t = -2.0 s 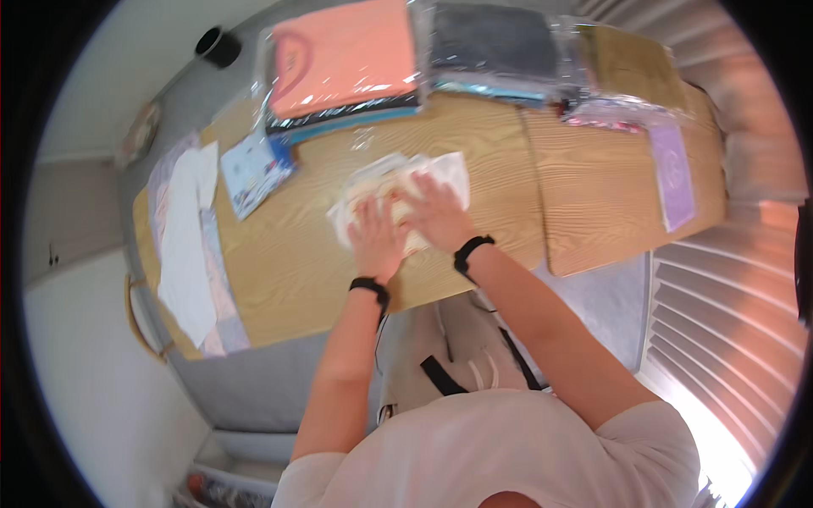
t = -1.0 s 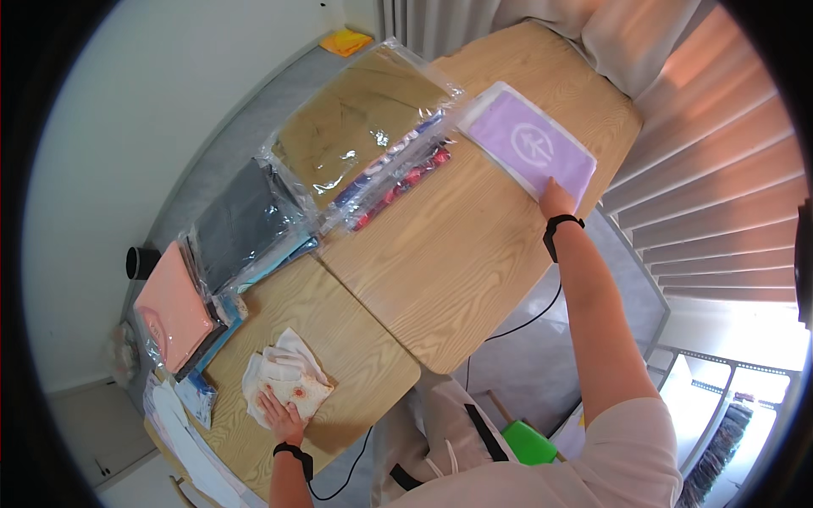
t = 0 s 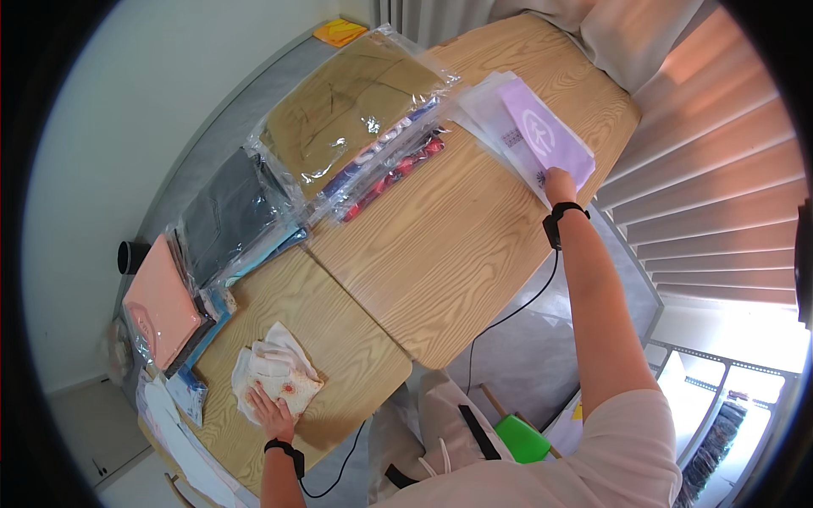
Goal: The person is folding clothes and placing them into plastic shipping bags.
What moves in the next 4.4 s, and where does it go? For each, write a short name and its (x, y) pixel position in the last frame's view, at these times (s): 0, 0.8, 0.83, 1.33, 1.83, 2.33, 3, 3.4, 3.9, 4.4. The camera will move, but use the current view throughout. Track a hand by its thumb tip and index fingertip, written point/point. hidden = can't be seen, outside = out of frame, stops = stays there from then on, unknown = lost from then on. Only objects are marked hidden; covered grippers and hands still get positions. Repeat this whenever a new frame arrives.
white and clear zip bag: hidden hidden hidden (519, 101) (402, 425) outside outside outside (163, 501) (222, 477)
purple bag with round logo: (544, 133) (534, 134) (533, 134) (562, 119) (546, 126) stops
right hand: (550, 174)/(546, 179) (527, 178)/(527, 176) (528, 177)/(528, 175) (557, 143)/(555, 132) (442, 397)/(419, 379) outside (193, 497)/(174, 488) outside (185, 493)/(173, 486) (236, 475)/(231, 475)

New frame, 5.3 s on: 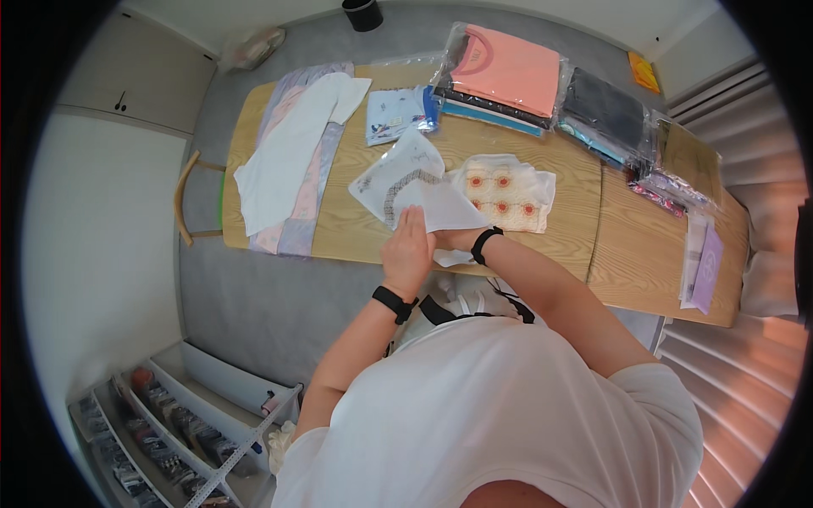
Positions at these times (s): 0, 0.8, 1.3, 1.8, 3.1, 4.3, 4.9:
cream garment with orange crochet flowers: (503, 194) (503, 194) (491, 199) (505, 204) (493, 239) (506, 255) (509, 255)
white and clear zip bag: (413, 193) (413, 199) (411, 197) (412, 198) (416, 193) (417, 201) (444, 197)
left hand: (426, 233)/(418, 207) (422, 225)/(415, 204) (415, 231)/(408, 209) (418, 225)/(412, 204) (445, 217)/(450, 184) (466, 244)/(470, 200) (479, 253)/(494, 215)
right hand: (425, 223)/(422, 215) (505, 181)/(500, 157) (504, 203)/(508, 179) (519, 204)/(509, 195) (516, 235)/(497, 212) (501, 242)/(488, 238) (500, 223)/(489, 224)

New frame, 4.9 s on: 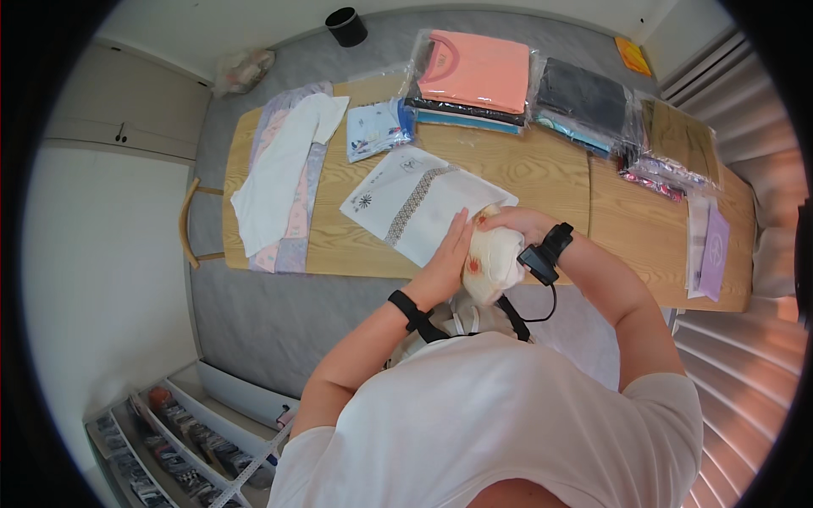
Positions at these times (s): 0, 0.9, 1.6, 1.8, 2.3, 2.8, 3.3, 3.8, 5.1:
cream garment with orange crochet flowers: (492, 258) hidden hidden hidden hidden hidden (376, 227) (369, 199) (446, 223)
white and clear zip bag: (419, 206) (414, 224) (427, 223) (423, 225) (419, 226) (418, 226) (361, 194) (358, 145) (433, 187)
left hand: (460, 258)/(470, 219) (479, 267)/(497, 241) (490, 289)/(490, 254) (481, 287)/(493, 261) (444, 297)/(456, 267) (439, 291)/(444, 259) (286, 192)/(301, 178) (270, 151)/(299, 132) (317, 187)/(314, 175)
right hand: (479, 226)/(470, 228) (447, 227)/(444, 218) (433, 223)/(430, 211) (436, 227)/(431, 215) (493, 269)/(484, 260) (477, 220)/(474, 225) (466, 87)/(447, 92) (458, 91)/(455, 49) (550, 138)/(534, 132)

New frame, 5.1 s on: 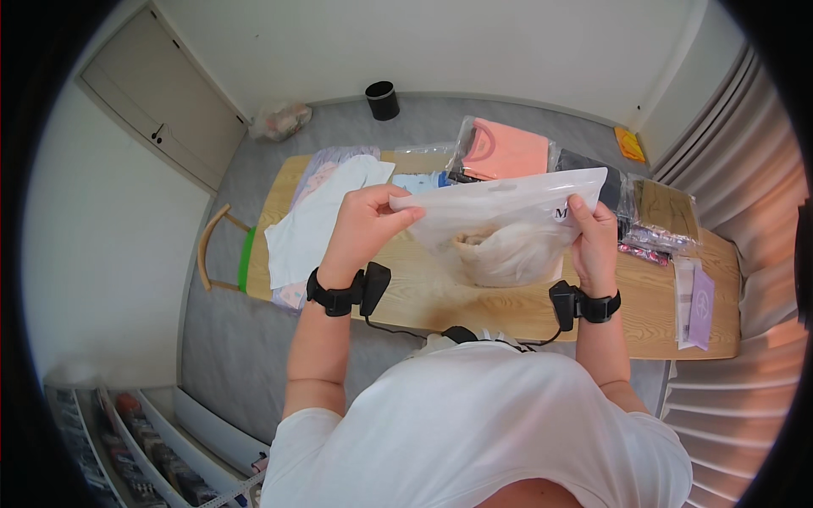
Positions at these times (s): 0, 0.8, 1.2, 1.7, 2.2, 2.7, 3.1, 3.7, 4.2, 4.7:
cream garment with orange crochet flowers: (506, 251) (515, 259) (515, 263) (510, 263) (512, 265) (512, 270) (510, 275) (504, 286) (442, 266) (403, 187)
white and clear zip bag: (499, 226) (506, 239) (508, 244) (511, 246) (511, 248) (513, 256) (511, 262) (502, 278) (438, 257) (404, 176)
left hand: (413, 214)/(410, 205) (430, 223)/(421, 214) (444, 227)/(437, 217) (468, 230)/(459, 221) (484, 229)/(479, 217) (510, 237)/(503, 225) (513, 233)/(510, 220) (514, 240)/(512, 236) (426, 212)/(424, 204) (299, 289)/(289, 277)
right hand: (573, 198)/(563, 195) (571, 215)/(563, 213) (562, 221)/(554, 218) (549, 225)/(542, 223) (542, 228)/(537, 224) (529, 234)/(525, 232) (519, 238)/(516, 239) (504, 250)/(505, 252) (475, 276)/(473, 267) (433, 186)/(430, 187)

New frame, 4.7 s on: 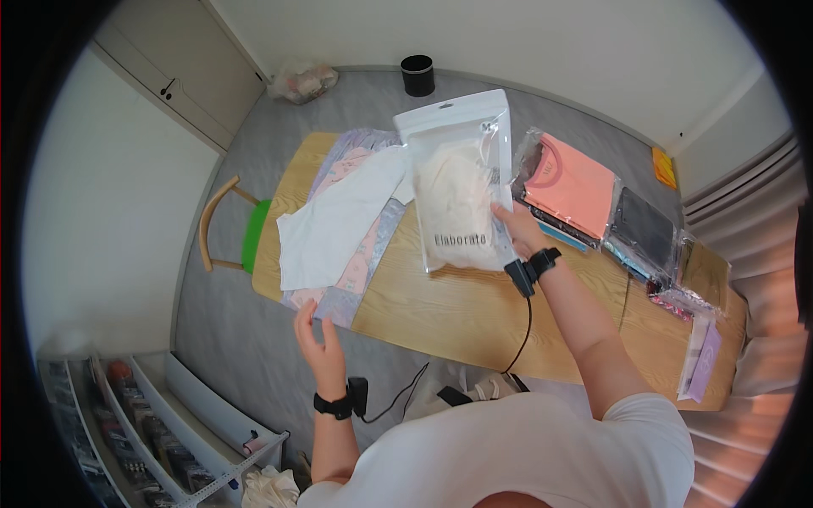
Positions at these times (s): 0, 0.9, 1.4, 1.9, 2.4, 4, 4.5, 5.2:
cream garment with orange crochet flowers: (455, 197) (468, 184) stops
white and clear zip bag: (457, 184) (551, 204) stops
white T-shirt: (340, 218) (340, 218) (340, 213) (360, 237) (509, 279) (559, 329) (618, 397) (533, 310)
left hand: (326, 321)/(314, 304) (340, 260)/(336, 260) (335, 262)/(332, 261) (311, 164)/(313, 159) (477, 127)/(494, 125) (477, 328)/(487, 329) (496, 354)/(502, 358) (460, 268)/(456, 264)
right hand: (492, 206)/(486, 203) (528, 298)/(529, 296) (505, 309)/(503, 302) (495, 310)/(500, 276) (570, 325)/(563, 302) (601, 405)/(597, 400) (704, 445)/(703, 434) (608, 260)/(611, 248)

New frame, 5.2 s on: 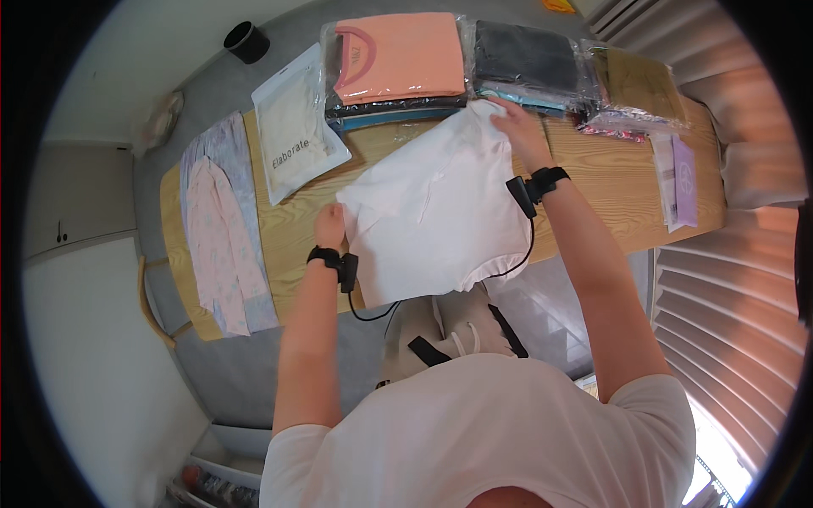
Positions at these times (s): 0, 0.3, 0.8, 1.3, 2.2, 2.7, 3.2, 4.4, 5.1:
white T-shirt: (434, 213) (447, 208) (447, 208) (453, 208) (454, 204) (456, 206) (452, 211) (468, 217) (466, 218)
left hand: (342, 211)/(338, 208) (398, 236)/(403, 214) (403, 209)/(405, 199) (383, 214)/(378, 197) (385, 219)/(381, 203) (389, 282)/(368, 276) (362, 203)/(355, 190) (373, 160)/(370, 167) (387, 211)/(378, 217)
right hand: (492, 117)/(491, 100) (519, 172)/(525, 151) (515, 245)/(526, 244) (534, 249)/(535, 248) (538, 258)/(540, 259) (536, 277)/(534, 273) (538, 283)/(539, 280) (543, 295)/(542, 290) (544, 301)/(541, 296)

